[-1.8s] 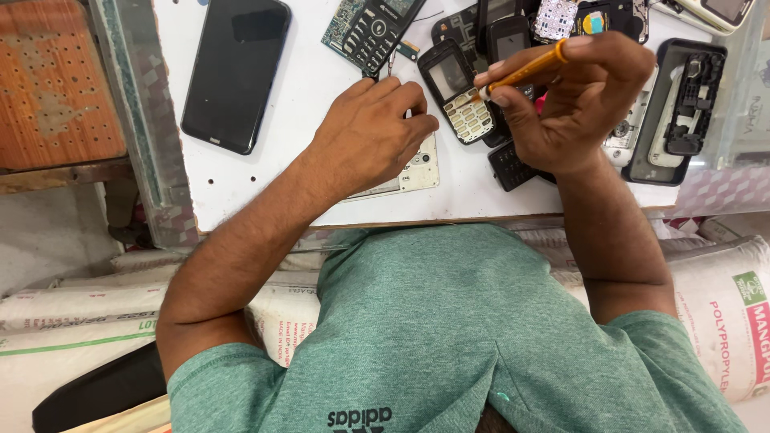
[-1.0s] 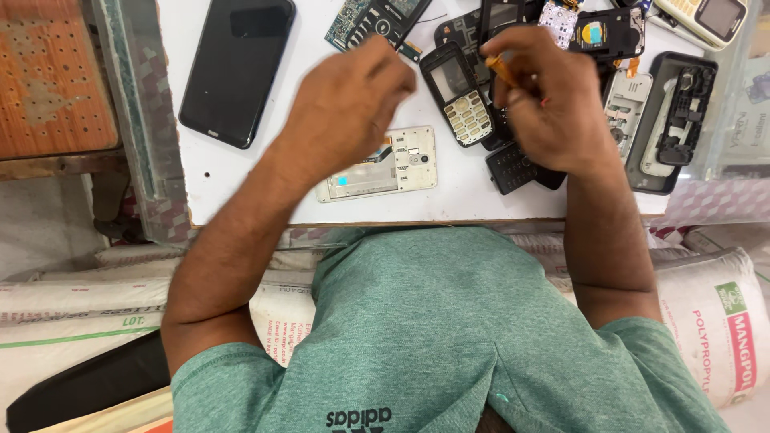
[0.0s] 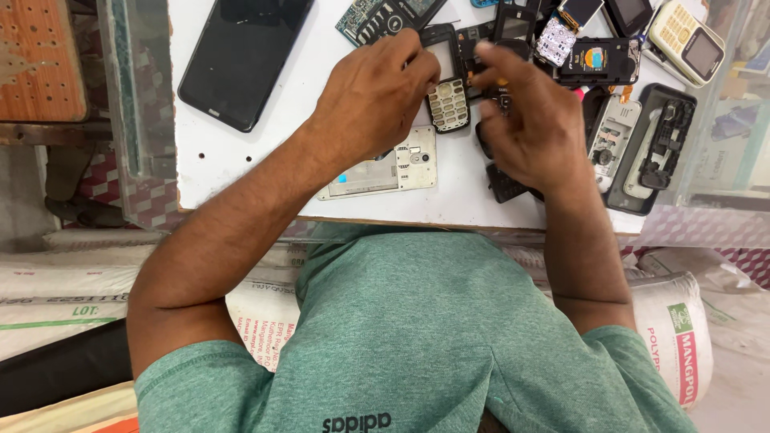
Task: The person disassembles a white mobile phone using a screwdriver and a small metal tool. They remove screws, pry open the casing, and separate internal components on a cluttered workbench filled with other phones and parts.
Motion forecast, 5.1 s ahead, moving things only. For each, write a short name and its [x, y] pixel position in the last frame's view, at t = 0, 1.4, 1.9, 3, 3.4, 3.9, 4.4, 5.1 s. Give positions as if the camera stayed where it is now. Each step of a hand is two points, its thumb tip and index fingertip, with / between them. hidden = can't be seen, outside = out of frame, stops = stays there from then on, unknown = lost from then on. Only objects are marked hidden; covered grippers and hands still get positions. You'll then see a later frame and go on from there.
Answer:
orange screwdriver: hidden [459, 114] [453, 110] [441, 127] [431, 127] [446, 115] [450, 116] [444, 114]
black phone front casing with white keypad: [444, 79] [456, 68] stops
left hand: [428, 81]/[424, 75] [399, 177]/[397, 124] [398, 176]/[402, 122] [398, 172]/[402, 118] [399, 174]/[400, 117] [401, 169]/[401, 116] stops
right hand: [485, 99]/[487, 51] [444, 132]/[485, 95] [440, 128]/[485, 96] [423, 135]/[455, 118] [414, 142]/[447, 119] [419, 129]/[464, 110] [428, 129]/[461, 114] [420, 132]/[457, 103]

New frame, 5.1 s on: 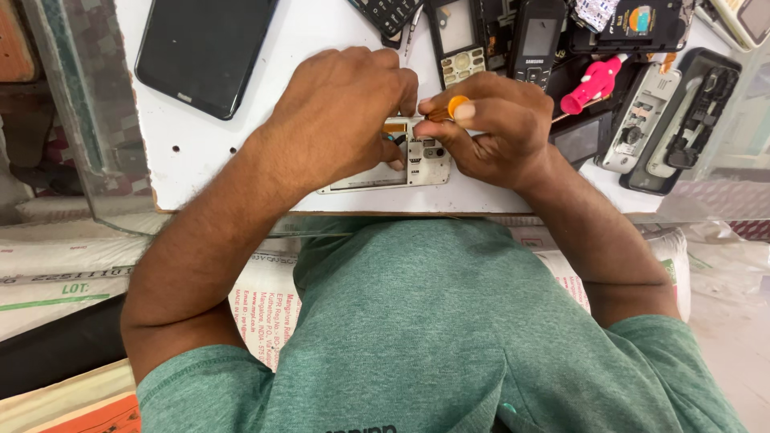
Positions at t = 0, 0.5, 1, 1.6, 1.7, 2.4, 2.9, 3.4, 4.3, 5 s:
orange screwdriver: [444, 112] [453, 115] [448, 120] [448, 115] [441, 125] [429, 127] [440, 121] [439, 111] [533, 90] [513, 91]
left hand: [398, 165]/[397, 107] [401, 166]/[395, 112] [400, 165]/[395, 111] [399, 168]/[393, 112] [399, 168]/[394, 112] [399, 168]/[393, 109] [398, 170]/[392, 112] [397, 170]/[389, 112] [448, 90]/[436, 76] [384, 126]/[383, 106]
right hand: [416, 130]/[460, 102] [430, 137]/[471, 108] [430, 131]/[459, 126] [423, 136]/[464, 109] [423, 136]/[457, 112] [420, 142]/[451, 122] [423, 137]/[452, 108] [423, 126]/[451, 101] [495, 106]/[584, 91] [480, 102]/[545, 77]

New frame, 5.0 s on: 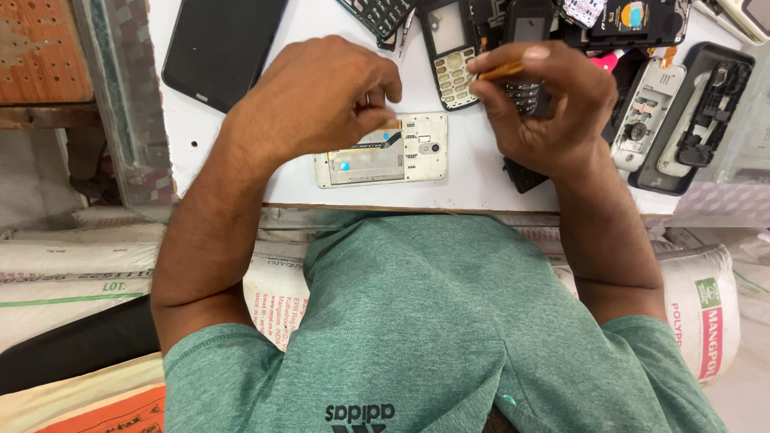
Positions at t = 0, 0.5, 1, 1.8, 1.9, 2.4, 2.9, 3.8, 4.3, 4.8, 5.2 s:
orange screwdriver: [503, 71] [499, 82] [475, 115] [505, 88] [498, 74] [480, 97] [478, 94] [552, 40] [547, 41] [552, 30] [504, 83]
white smartphone with open back: [381, 149] [377, 171] [389, 156] [370, 176] [356, 154] [356, 76] [309, 12] [393, 149] [401, 153] [401, 143] [401, 142]
small thin metal tool: hidden [367, 130] [369, 117] [347, 147] [323, 124] hidden hidden [364, 107] hidden hidden hidden
left hand: [387, 116]/[385, 96] [377, 143]/[379, 127] [389, 126]/[395, 95] [362, 154]/[370, 128] [342, 132]/[347, 100] [312, 44]/[319, 33] [303, 11]/outside [385, 119]/[405, 118] [400, 119]/[415, 119] [415, 115]/[404, 98] [413, 118]/[404, 101]
right hand: [474, 86]/[530, 53] [471, 95]/[542, 72] [449, 132]/[512, 100] [487, 109]/[517, 76] [495, 97]/[514, 62] [473, 91]/[460, 50] [477, 95]/[456, 56] [550, 39]/outside [547, 44]/outside [553, 42]/outside [486, 98]/[552, 70]

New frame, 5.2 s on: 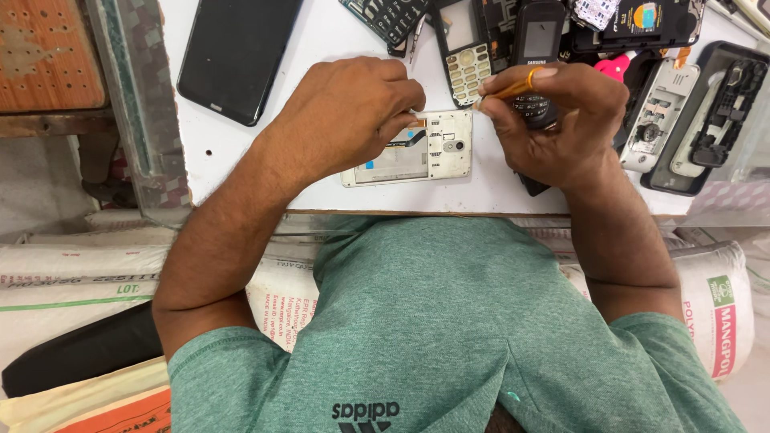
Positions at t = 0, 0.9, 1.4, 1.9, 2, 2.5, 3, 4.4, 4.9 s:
orange screwdriver: [508, 89] [462, 135] [457, 136] [422, 134] [441, 117] [506, 66] [518, 71] [476, 163] [475, 171]
small thin metal tool: hidden [413, 116] [412, 114] [400, 114] [401, 113] [392, 113] stops
left hand: [417, 124]/[408, 107] [413, 121]/[406, 110] [412, 120]/[409, 110] [420, 122]/[420, 109] [419, 123]/[420, 109] [415, 125]/[420, 106] [405, 124]/[415, 110] [387, 123]/[397, 113] [392, 121]/[397, 109]
right hand: [490, 104]/[556, 76] [442, 149]/[483, 123] [440, 147]/[466, 139] [439, 157]/[434, 138] [445, 145]/[453, 115] [519, 92]/[537, 81] [499, 97]/[543, 57] [449, 178]/[487, 161] [446, 176]/[486, 177]

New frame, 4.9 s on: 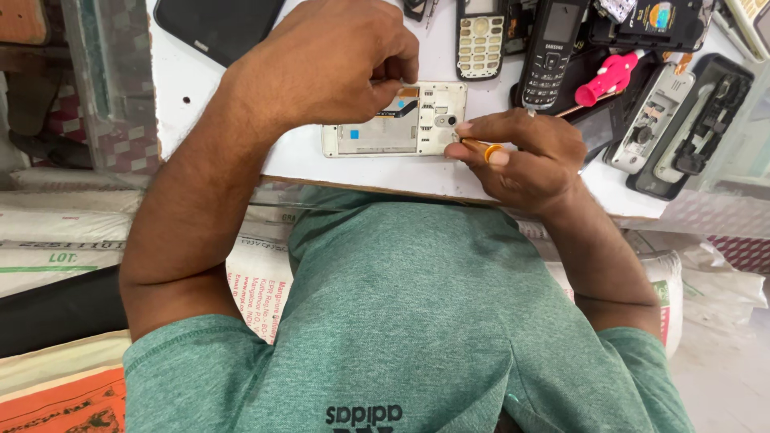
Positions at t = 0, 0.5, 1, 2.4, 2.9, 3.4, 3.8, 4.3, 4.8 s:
orange screwdriver: [479, 147] [482, 143] [486, 163] [501, 137] [503, 135] [495, 137] [503, 131] [500, 135] [500, 138]
left hand: [392, 86]/[399, 75] [387, 84]/[397, 70] [376, 82]/[405, 70] [379, 80]/[400, 77] [373, 75]/[400, 73] [375, 68]/[401, 69] [379, 72]/[402, 70] [385, 74]/[404, 70] [389, 80]/[411, 75]
right hand: [445, 151]/[493, 152] [451, 149]/[493, 135] [460, 167]/[508, 157] [461, 148]/[514, 132] [472, 150]/[529, 129] [478, 137]/[511, 147] [467, 151]/[524, 121] [472, 142]/[509, 135] [468, 144]/[489, 140]

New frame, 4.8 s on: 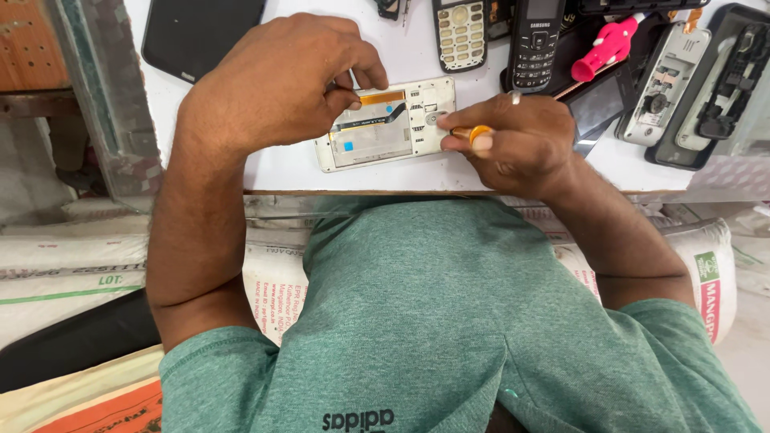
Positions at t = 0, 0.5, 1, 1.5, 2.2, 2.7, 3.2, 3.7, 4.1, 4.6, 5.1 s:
orange screwdriver: [467, 133] [462, 135] [466, 135] [465, 124] [476, 133] [561, 52] [552, 32] [575, 20] [513, 102] [497, 123] [492, 130]
right hand: [439, 142]/[452, 139] [431, 152]/[472, 132] [445, 138]/[477, 143] [438, 152]/[481, 117] [450, 134]/[481, 141] [517, 85]/[610, 28] [520, 63]/outside [527, 61]/outside [479, 138]/[542, 79] [465, 145]/[526, 118] [458, 147]/[523, 122]

